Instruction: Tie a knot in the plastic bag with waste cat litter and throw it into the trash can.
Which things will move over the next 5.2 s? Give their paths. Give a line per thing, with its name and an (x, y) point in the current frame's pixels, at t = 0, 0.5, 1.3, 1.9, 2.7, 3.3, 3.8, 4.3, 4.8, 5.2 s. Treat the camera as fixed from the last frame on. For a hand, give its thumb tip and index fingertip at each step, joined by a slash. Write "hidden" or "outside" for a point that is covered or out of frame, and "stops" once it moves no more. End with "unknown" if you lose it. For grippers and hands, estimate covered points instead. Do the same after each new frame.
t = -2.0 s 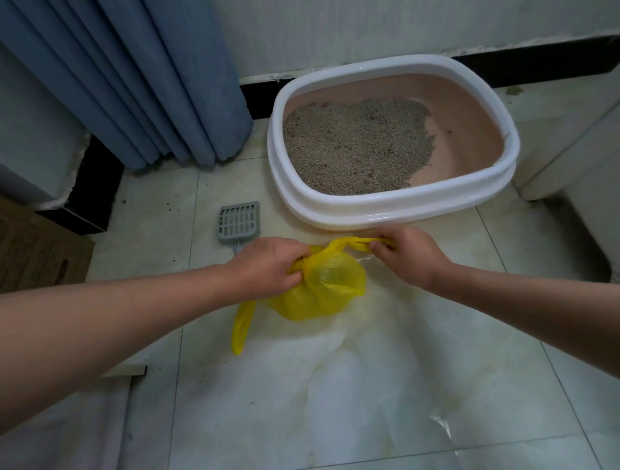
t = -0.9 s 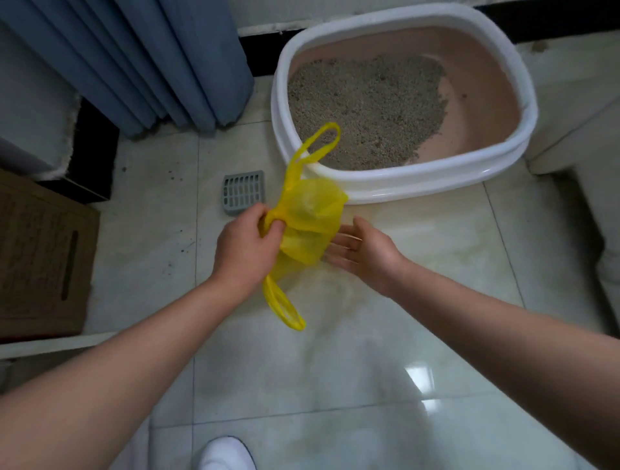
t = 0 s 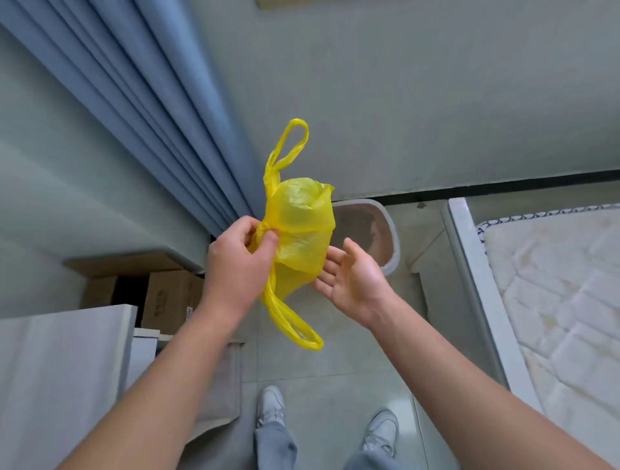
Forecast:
yellow plastic bag: (295, 233) (144, 339) hidden hidden hidden hidden hidden hidden hidden hidden
left hand: (272, 227)/(269, 240) (30, 304)/(39, 373) unknown
right hand: (345, 241)/(312, 250) (354, 299)/(284, 316) outside outside unknown

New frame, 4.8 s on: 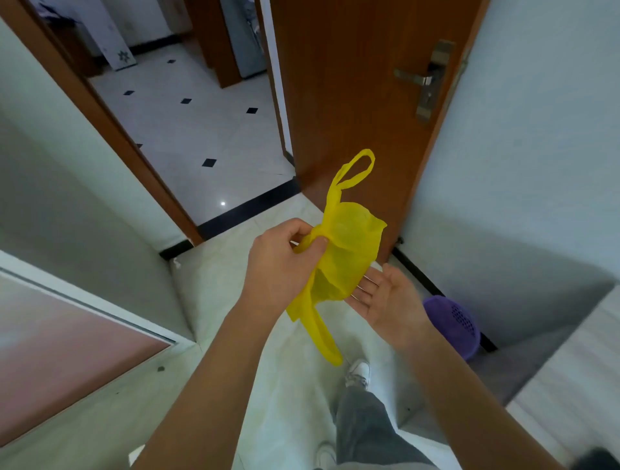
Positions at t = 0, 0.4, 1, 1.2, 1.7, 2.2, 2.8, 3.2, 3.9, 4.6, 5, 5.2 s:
yellow plastic bag: (342, 252) (329, 180) (396, 164) (427, 175) (496, 221) (536, 252) (487, 259) (450, 282) (425, 318) (428, 339) (428, 335) (432, 342)
left hand: (321, 235)/(319, 240) (317, 148)/(314, 153) (382, 113)/(378, 117) (415, 117)/(410, 122) (506, 162)/(498, 168) (552, 187)/(544, 191) (509, 203)/(505, 207) (468, 241)/(464, 244) (438, 292)/(434, 291) (439, 319)/(438, 315) (440, 317)/(437, 310) (443, 320)/(443, 321)
right hand: (381, 266)/(353, 268) (363, 184)/(339, 186) (413, 172)/(393, 168) (433, 183)/(415, 173) (510, 240)/(489, 229) (549, 270)/(535, 248) (492, 255)/(489, 244) (456, 289)/(454, 275) (430, 324)/(427, 314) (444, 342)/(439, 330) (444, 337)/(438, 328) (446, 335)/(440, 327)

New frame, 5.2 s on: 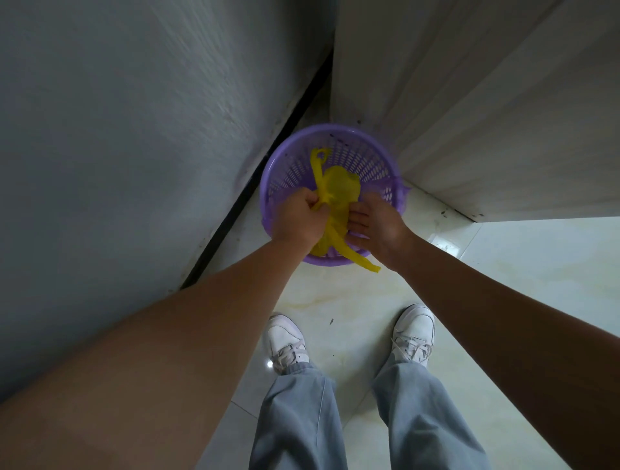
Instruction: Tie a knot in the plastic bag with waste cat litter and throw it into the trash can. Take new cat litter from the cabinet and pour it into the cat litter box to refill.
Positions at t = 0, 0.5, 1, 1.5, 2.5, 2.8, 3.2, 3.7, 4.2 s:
left hand: (322, 205)/(321, 205) (319, 218)/(313, 229) (383, 160)/(317, 113) unknown
right hand: (360, 196)/(339, 209) (360, 213)/(350, 224) (538, 139)/(499, 91) unknown

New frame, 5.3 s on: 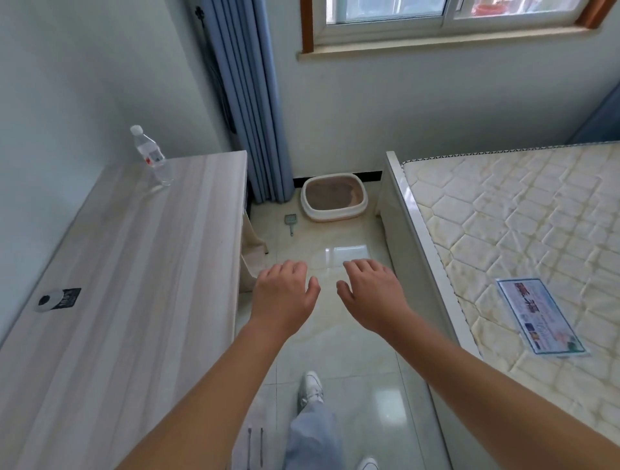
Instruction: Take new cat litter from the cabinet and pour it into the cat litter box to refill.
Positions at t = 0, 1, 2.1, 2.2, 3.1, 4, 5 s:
left hand: (311, 275)/(300, 273) (330, 143)/(321, 150) (315, 127)/(309, 132) (312, 131)/(305, 138) (310, 192)/(304, 196) (306, 206)/(301, 211) (268, 231)/(264, 238)
right hand: (342, 280)/(348, 268) (351, 150)/(355, 154) (333, 124)/(337, 128) (331, 129)/(333, 132) (323, 190)/(324, 189) (311, 205)/(313, 206) (274, 227)/(272, 227)

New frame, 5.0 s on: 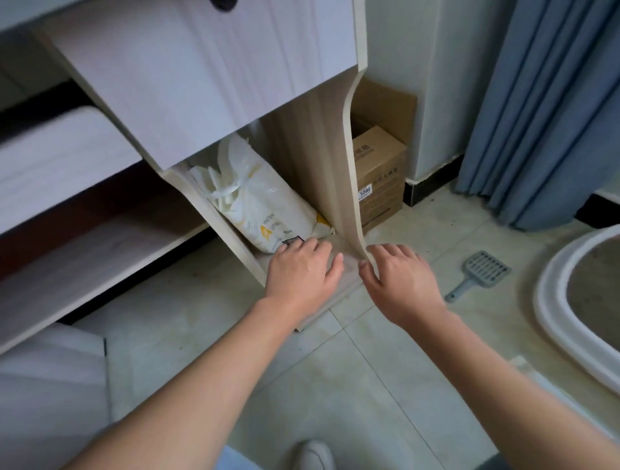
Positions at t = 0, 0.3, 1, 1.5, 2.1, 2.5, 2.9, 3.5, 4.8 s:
white cat litter bag: (260, 201) (260, 201) (260, 201) (277, 210) (294, 222) (287, 223) (286, 229) (288, 243) (490, 286)
left hand: (334, 254)/(318, 261) (333, 245)/(319, 251) (295, 221)/(284, 214) (270, 227)/(259, 211) (308, 214)/(322, 221) (283, 218)/(269, 188) (259, 218)/(241, 233) (266, 234)/(244, 251) (509, 213)/(479, 224)
right hand: (365, 260)/(371, 256) (367, 250)/(374, 247) (357, 251)/(360, 247) (364, 260)/(367, 254) (327, 244)/(318, 244) (318, 241)/(310, 241) (311, 243)/(312, 233) (314, 240)/(321, 241) (559, 305)/(579, 318)

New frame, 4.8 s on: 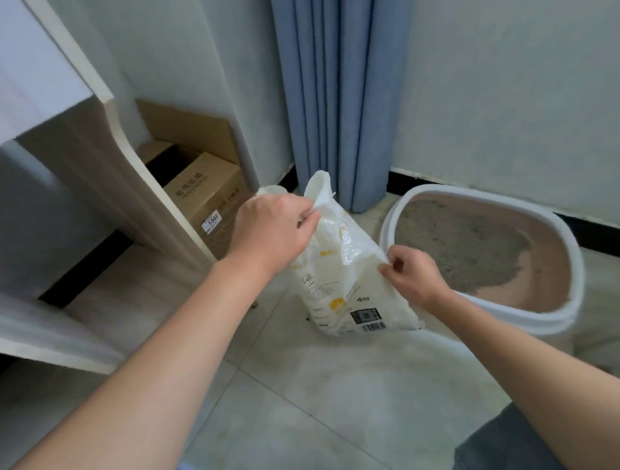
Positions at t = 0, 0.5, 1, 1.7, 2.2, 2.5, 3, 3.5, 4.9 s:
white cat litter bag: (337, 271) (339, 273) (342, 281) (417, 249) (489, 256) (513, 266) (546, 287) (564, 284) (579, 303)
left hand: (310, 208)/(289, 226) (324, 240)/(348, 195) (352, 254)/(359, 257) (423, 210)/(422, 213) (462, 196)/(465, 197) (491, 206)/(495, 206) (531, 216)/(537, 212) (527, 209)/(533, 204) (537, 212)/(535, 211)
right hand: (384, 267)/(398, 272) (386, 271)/(401, 274) (380, 279)/(394, 281) (453, 284)/(464, 292) (541, 269)/(557, 296) (576, 275)/(600, 308) (596, 280)/outside (613, 265)/outside outside

